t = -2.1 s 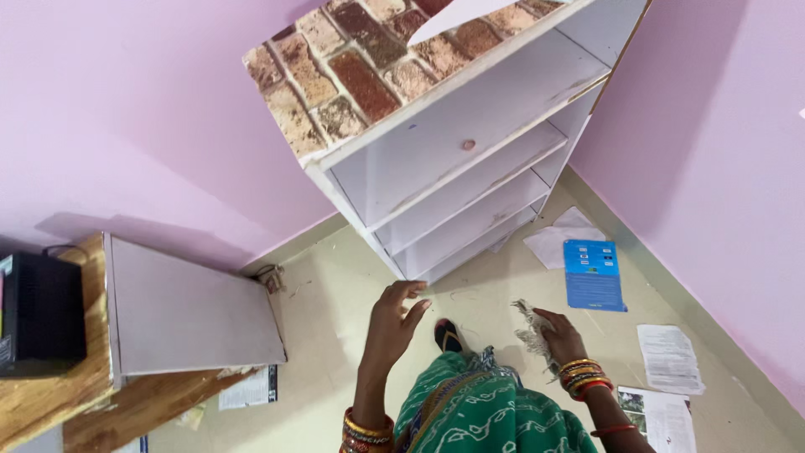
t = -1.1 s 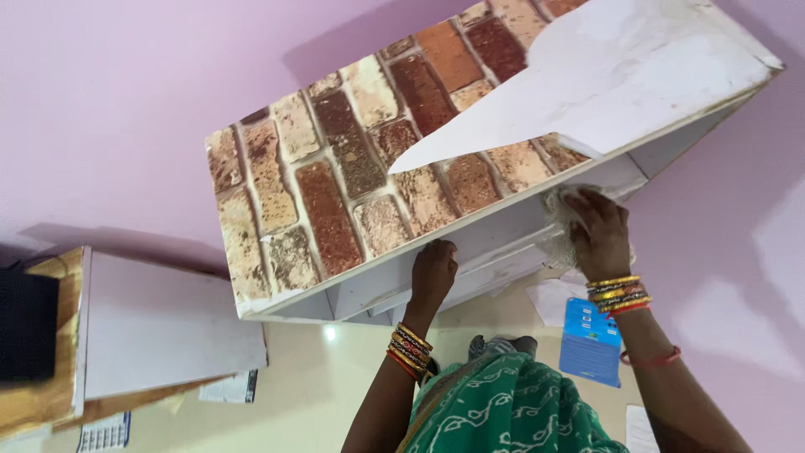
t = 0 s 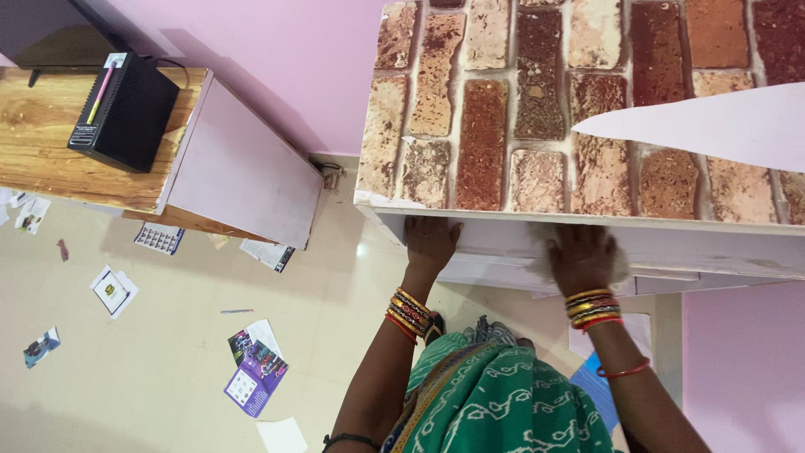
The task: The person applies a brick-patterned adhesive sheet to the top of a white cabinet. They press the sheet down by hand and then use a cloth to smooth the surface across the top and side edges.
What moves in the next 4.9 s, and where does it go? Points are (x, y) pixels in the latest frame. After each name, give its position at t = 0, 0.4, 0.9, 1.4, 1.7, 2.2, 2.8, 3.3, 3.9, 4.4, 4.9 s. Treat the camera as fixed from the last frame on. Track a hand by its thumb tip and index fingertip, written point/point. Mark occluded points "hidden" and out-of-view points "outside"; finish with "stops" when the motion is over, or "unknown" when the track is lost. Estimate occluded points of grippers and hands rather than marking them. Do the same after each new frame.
grey-beige woven cloth: (577, 255) (617, 262) (530, 253) (529, 243) (446, 245) (639, 264) (576, 254) (481, 246) (728, 272) (578, 288) outside
left hand: (460, 225)/(442, 215) (450, 222)/(440, 219) (440, 222)/(436, 217) (376, 291)/(368, 275) (376, 276)/(363, 255) (433, 256)/(419, 232) (439, 252)/(429, 225) (443, 251)/(436, 224) (447, 250)/(431, 227) (459, 257)/(445, 232) (450, 245)/(444, 222)
right hand: (550, 245)/(563, 219) (599, 245)/(612, 229) (505, 250)/(506, 220) (504, 236)/(512, 211) (425, 255)/(416, 226) (610, 245)/(628, 230) (545, 229)/(567, 204) (434, 259)/(428, 232) (700, 248)/(726, 234) (581, 285)/(566, 261) (801, 177)/outside

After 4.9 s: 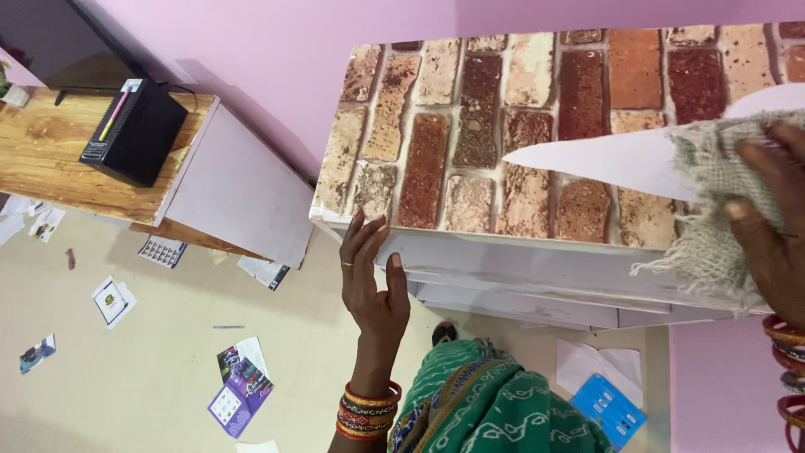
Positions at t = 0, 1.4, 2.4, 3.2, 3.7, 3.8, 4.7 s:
grey-beige woven cloth: (736, 201) (414, 176) (496, 78) (389, 158) hidden hidden (542, 139)
left hand: (392, 250)/(386, 228) (341, 169)/(323, 137) (359, 177)/(328, 128) (367, 167)/(341, 121) (370, 159)/(347, 116) (368, 153)/(345, 114) (393, 154)/(372, 120)
right hand: (725, 212)/(736, 165) (382, 206)/(371, 170) (463, 91)/(461, 54) (364, 193)/(354, 153) unknown

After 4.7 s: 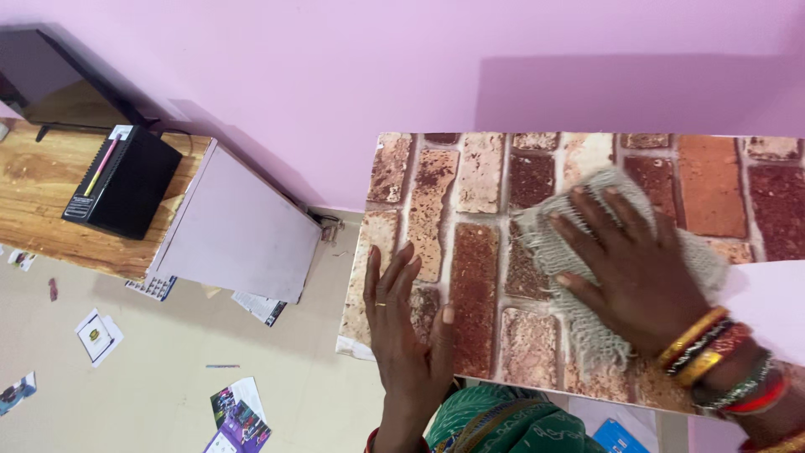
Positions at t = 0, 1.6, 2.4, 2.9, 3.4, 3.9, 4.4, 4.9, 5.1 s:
grey-beige woven cloth: (610, 258) hidden (661, 297) (587, 327) (656, 310) (734, 250) (772, 216) outside outside
left hand: (440, 302)/(414, 261) (445, 306)/(425, 274) (449, 307)/(430, 272) (449, 306)/(430, 271) (451, 307)/(433, 273) (443, 304)/(429, 271) (449, 304)/(434, 274) (441, 303)/(426, 274) (441, 304)/(425, 275)

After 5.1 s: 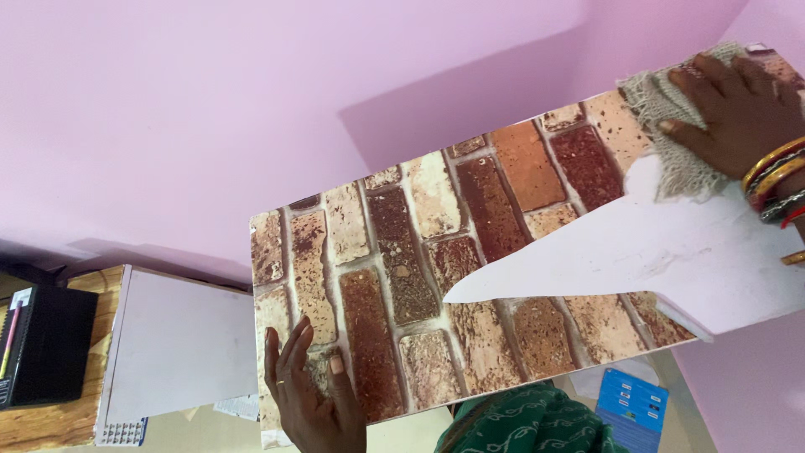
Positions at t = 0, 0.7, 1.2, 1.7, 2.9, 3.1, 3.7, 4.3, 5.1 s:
grey-beige woven cloth: (702, 120) (493, 277) (545, 322) (610, 316) (526, 246) (575, 205) (447, 212) (508, 199) (746, 154)
left hand: (329, 356)/(309, 334) (332, 362)/(320, 335) (338, 376)/(326, 341) (354, 370)/(340, 332) (316, 356)/(289, 337) (316, 360)/(291, 340) (321, 353)/(300, 332) stops
right hand: (662, 130)/(679, 74) (461, 304)/(450, 240) (497, 340)/(493, 278) (568, 329)/(570, 268) (505, 259)/(484, 209) (537, 223)/(527, 168) (415, 238)/(402, 188) (469, 222)/(454, 172) (694, 153)/(710, 101)

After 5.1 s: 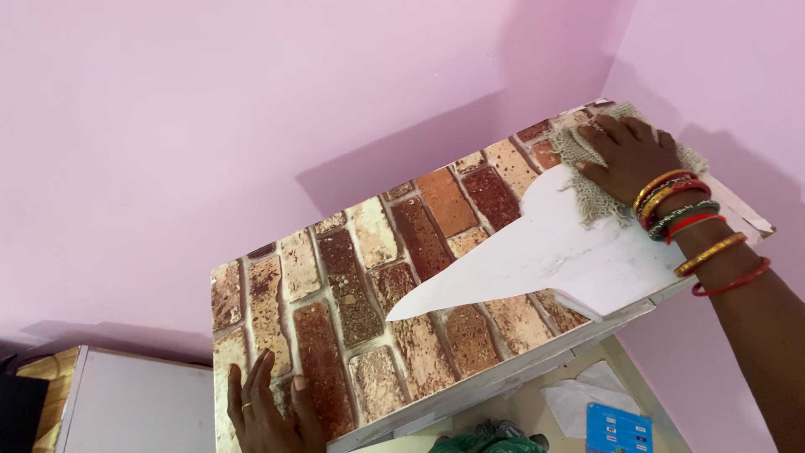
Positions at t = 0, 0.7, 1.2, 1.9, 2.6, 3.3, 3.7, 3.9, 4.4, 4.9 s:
grey-beige woven cloth: (616, 161) (338, 305) (437, 339) (264, 443) (248, 429) (221, 383) (232, 358) (260, 306) (363, 256) (246, 426)
left hand: (294, 380)/(267, 362) (265, 421)/(247, 382) (208, 439)/(213, 396) outside/(211, 400) outside/(165, 413) outside/(135, 424) outside/(154, 419) (200, 446)/(174, 409) (188, 450)/(170, 409) outside/(161, 412)
right hand: (580, 165)/(583, 126) (308, 333)/(298, 287) (398, 351)/(399, 296) outside/(221, 420) outside/(209, 411) (197, 412)/(183, 366) (205, 391)/(191, 343) (237, 331)/(224, 288) (330, 268)/(333, 224) outside/(204, 409)

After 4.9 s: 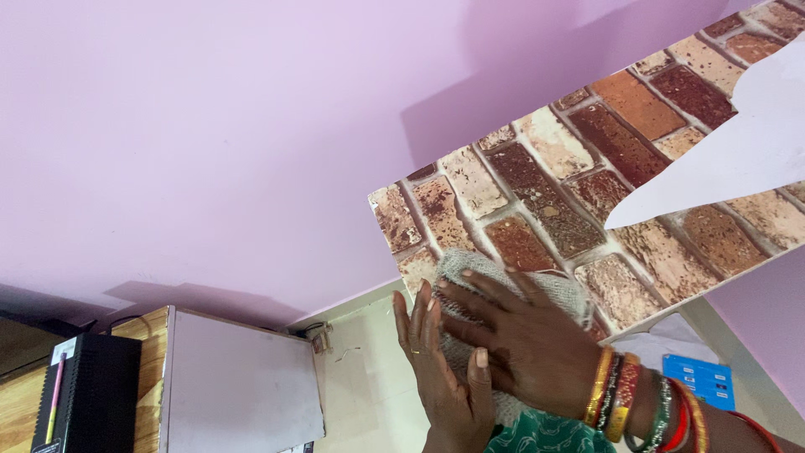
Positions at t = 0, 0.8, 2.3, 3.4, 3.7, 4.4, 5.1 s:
grey-beige woven cloth: (501, 325) (526, 305) (539, 169) (536, 301) (536, 313) (463, 268) (647, 138)
right hand: (469, 367)/(442, 311) (493, 337)/(470, 278) (499, 190)/(493, 143) (504, 341)/(484, 286) (506, 347)/(479, 288) (435, 307)/(404, 259) (597, 152)/(598, 105)

